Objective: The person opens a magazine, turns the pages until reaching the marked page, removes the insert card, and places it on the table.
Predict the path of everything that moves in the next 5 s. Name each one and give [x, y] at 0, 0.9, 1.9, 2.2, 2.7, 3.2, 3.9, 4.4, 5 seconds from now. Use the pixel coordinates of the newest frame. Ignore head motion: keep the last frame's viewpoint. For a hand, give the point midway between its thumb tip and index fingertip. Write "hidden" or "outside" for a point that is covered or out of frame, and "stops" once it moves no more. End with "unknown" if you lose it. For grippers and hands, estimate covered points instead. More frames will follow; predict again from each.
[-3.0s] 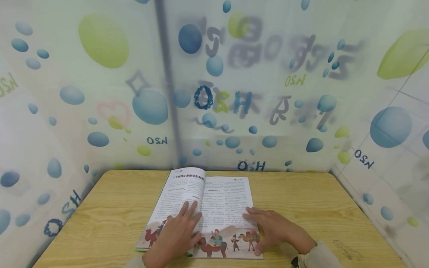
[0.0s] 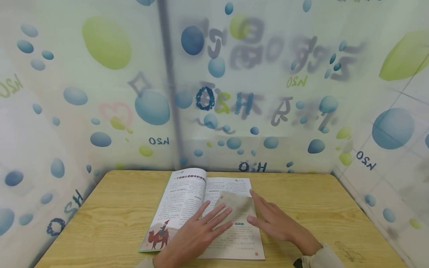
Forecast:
left hand: [223, 233] [210, 231] [204, 231] [199, 228] [198, 226] [198, 226] [197, 225] [210, 230] [222, 243]
right hand: [246, 203] [243, 238] stops

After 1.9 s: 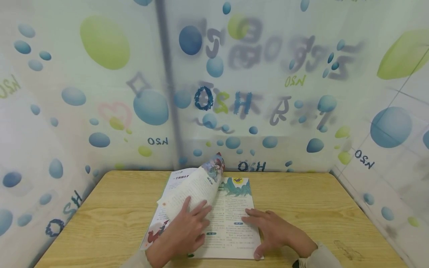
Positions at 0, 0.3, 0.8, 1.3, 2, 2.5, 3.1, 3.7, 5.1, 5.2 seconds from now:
left hand: [203, 230] [198, 228] [197, 226] [197, 226] [196, 225] [209, 230] [221, 243] [224, 232] [203, 237] [202, 236]

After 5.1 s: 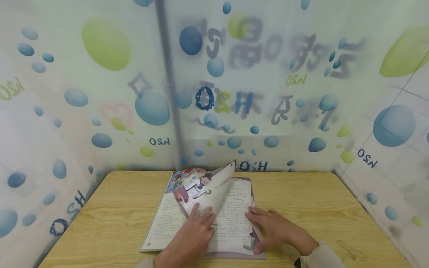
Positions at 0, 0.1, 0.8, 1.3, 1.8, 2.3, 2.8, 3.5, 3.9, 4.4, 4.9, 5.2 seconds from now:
left hand: [205, 236] [203, 235] [199, 226] [198, 227] [198, 226] [197, 225] [211, 229] [226, 230] [224, 225] [217, 226] [210, 226] [204, 224]
right hand: [245, 232] [245, 232] [245, 233] [245, 233] [244, 232] [244, 230] [241, 221] [240, 207] [244, 200] [241, 223] [242, 231] [242, 230]

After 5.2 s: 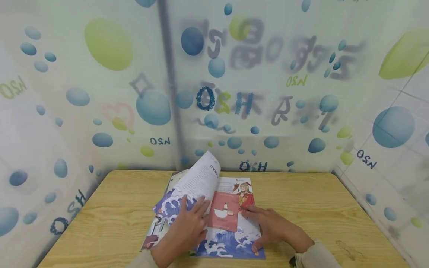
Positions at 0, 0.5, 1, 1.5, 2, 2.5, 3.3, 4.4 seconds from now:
pink card with a white goose: [223, 211] [223, 211] [223, 211] [223, 211] [224, 210] [226, 212] [226, 213] [253, 207]
right hand: [242, 230] [242, 230] [231, 212] [225, 210] [224, 206] [226, 205] [232, 199] [255, 190]

